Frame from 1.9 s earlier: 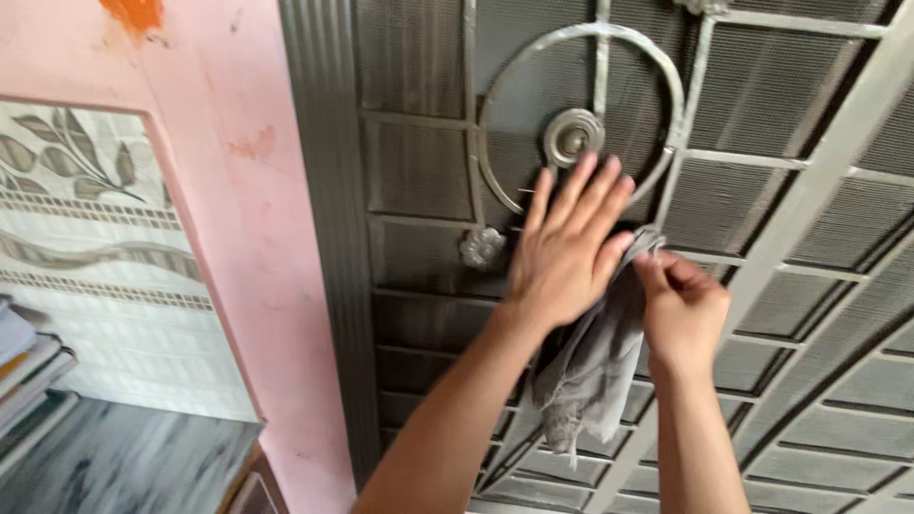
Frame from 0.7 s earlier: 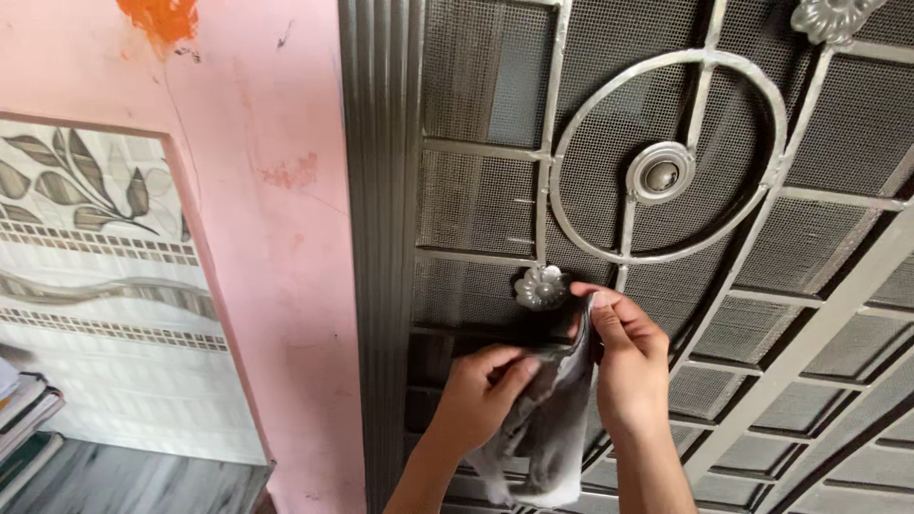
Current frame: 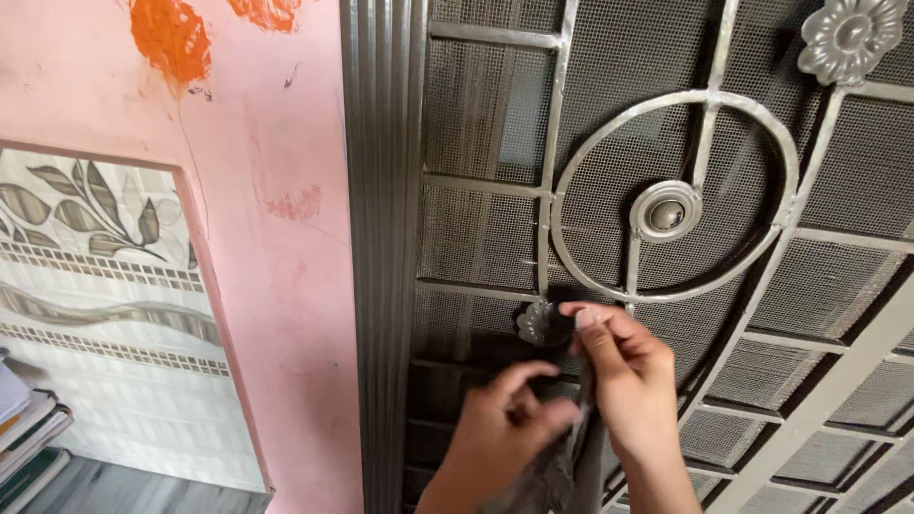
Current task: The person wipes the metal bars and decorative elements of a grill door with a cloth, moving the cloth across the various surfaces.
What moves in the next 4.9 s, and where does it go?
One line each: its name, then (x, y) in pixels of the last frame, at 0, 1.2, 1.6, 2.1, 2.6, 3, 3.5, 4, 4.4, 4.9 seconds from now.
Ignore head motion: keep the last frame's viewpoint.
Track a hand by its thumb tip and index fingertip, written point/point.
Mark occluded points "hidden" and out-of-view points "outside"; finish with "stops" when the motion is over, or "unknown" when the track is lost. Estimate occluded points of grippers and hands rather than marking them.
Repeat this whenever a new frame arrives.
grey cloth: (571, 457) (469, 318) (487, 342) (495, 341) (516, 366) (467, 369) (508, 382) (457, 381) (476, 345) (469, 329)
left hand: (551, 395)/(556, 382) (526, 329)/(529, 299) (504, 316)/(518, 286) (519, 320)/(525, 288) (534, 305)/(532, 288) (467, 299)/(458, 291) (530, 307)/(537, 285) (453, 295)/(457, 279) (465, 295)/(471, 274) (490, 192)/(477, 173)
right hand: (586, 316)/(567, 309) (575, 290)/(587, 256) (577, 295)/(586, 259) (578, 296)/(587, 260) (580, 296)/(589, 261) (580, 298)/(589, 264) (580, 297)/(590, 262) (579, 296)/(588, 261) stops

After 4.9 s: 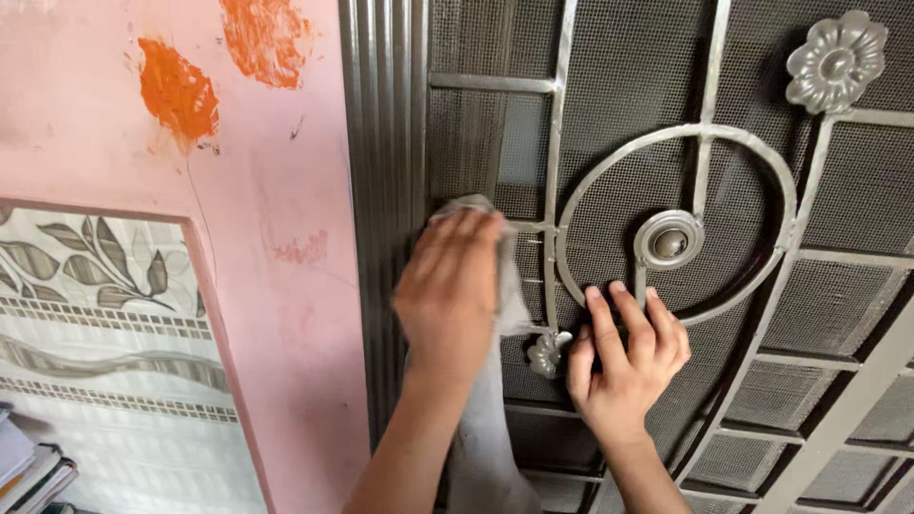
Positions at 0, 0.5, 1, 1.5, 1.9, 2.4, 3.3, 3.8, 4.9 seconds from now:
grey cloth: (486, 371) (477, 365) (455, 343) (464, 345) (490, 344) (467, 347) (452, 350) (482, 343) (555, 387)
left hand: (499, 232)/(486, 214) (526, 241)/(536, 216) (472, 238)/(477, 220) (496, 237)/(507, 208) (521, 243)/(537, 212) (482, 240)/(498, 212) (476, 231)/(499, 209) (525, 231)/(531, 210) (550, 294)/(562, 253)
right hand: (587, 329)/(593, 294) (585, 331)/(590, 294) (583, 330)/(588, 294) (584, 331)/(587, 291) (583, 327)/(589, 289) (584, 328)/(589, 290) (584, 327)/(584, 289) (584, 329)/(586, 292) (664, 307)/(655, 263)

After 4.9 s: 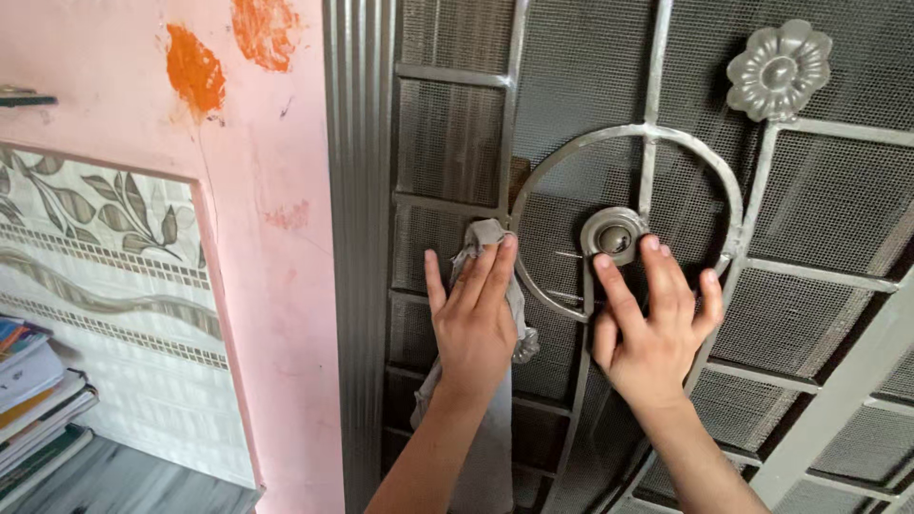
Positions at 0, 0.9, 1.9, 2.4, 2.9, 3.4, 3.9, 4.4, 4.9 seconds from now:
grey cloth: (493, 364) (464, 410) (479, 413) (465, 412) (466, 348) (509, 365) (524, 395) (537, 405) (534, 429)
left hand: (502, 279)/(513, 241) (454, 340)/(478, 310) (490, 319)/(507, 282) (474, 333)/(494, 307) (490, 293)/(487, 278) (515, 346)/(509, 319) (532, 374)/(530, 333) (573, 338)/(574, 286) (544, 370)/(550, 316)
right hand: (613, 305)/(603, 260) (617, 310)/(610, 269) (616, 309)/(610, 268) (614, 309)/(607, 269) (618, 308)/(610, 267) (617, 308)/(608, 269) (617, 310)/(609, 271) (617, 309)/(611, 270) (605, 341)/(604, 293)

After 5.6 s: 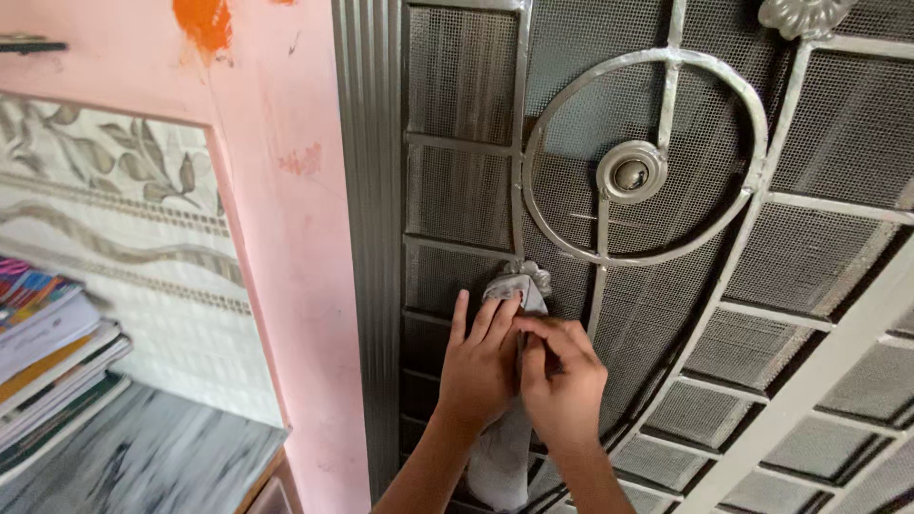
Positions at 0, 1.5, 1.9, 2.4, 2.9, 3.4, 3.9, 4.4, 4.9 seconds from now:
grey cloth: (507, 407) (491, 381) (494, 368) (487, 370) (493, 372) (492, 366) (488, 364) (469, 365) (469, 385)
left hand: (527, 346)/(521, 320) (484, 319)/(494, 273) (488, 286)/(486, 262) (485, 275)/(481, 262) (492, 291)/(495, 272) (497, 290)/(500, 272) (495, 290)/(494, 274) (480, 286)/(479, 275) (479, 299)/(483, 284)
right hand: (536, 336)/(525, 319) (523, 274)/(532, 254) (516, 270)/(540, 250) (511, 275)/(526, 254) (526, 283)/(536, 264) (522, 283)/(520, 267) (517, 281)/(532, 267) (496, 294)/(509, 253) (504, 307)/(513, 281)

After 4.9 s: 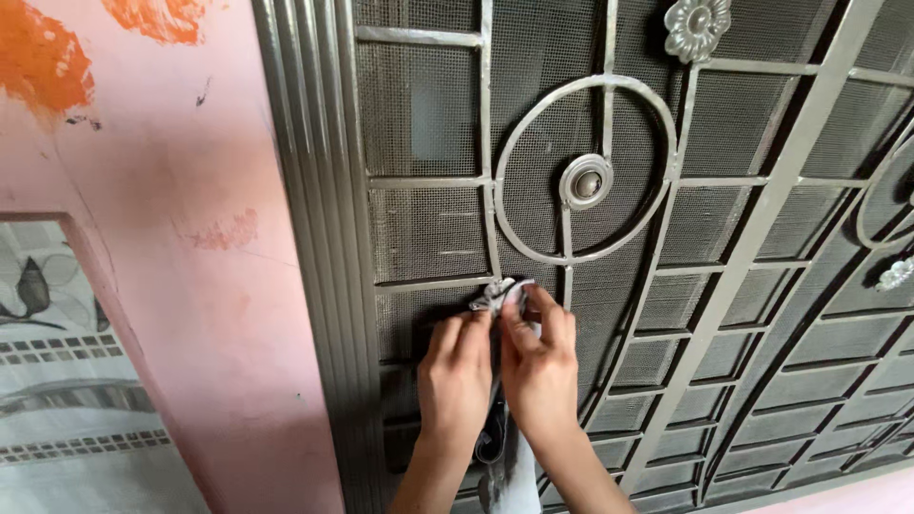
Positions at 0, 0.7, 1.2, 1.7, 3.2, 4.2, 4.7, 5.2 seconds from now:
grey cloth: (503, 414) (492, 401) (526, 370) (511, 360) (567, 359) (597, 343) (620, 306) (612, 269)
left hand: (479, 326)/(479, 310) (479, 314)/(472, 270) (494, 322)/(473, 275) stops
right hand: (507, 326)/(510, 299) (508, 321)/(517, 307) (537, 265)/(541, 247) (517, 251)/(517, 234) (578, 271)/(583, 251) (638, 271)/(627, 246) (677, 158)/(683, 136) (649, 98)/(649, 80)

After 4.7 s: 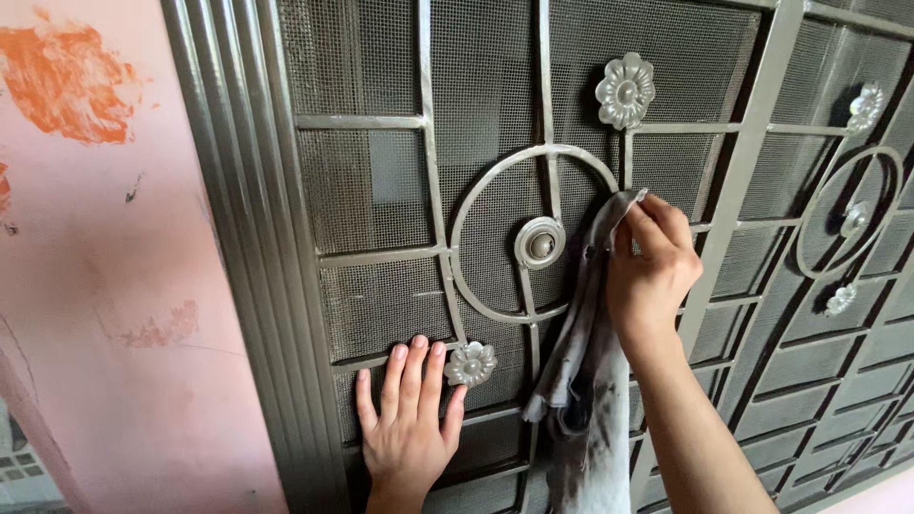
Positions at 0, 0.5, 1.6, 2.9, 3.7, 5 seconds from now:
grey cloth: (588, 364) (576, 330) (526, 357) (483, 432) (526, 399) (457, 484)
right hand: (625, 215)/(628, 195) (592, 163)/(590, 148) (499, 216)/(473, 185) (492, 342)/(476, 296) (551, 269)/(552, 245) (469, 384)/(466, 358)

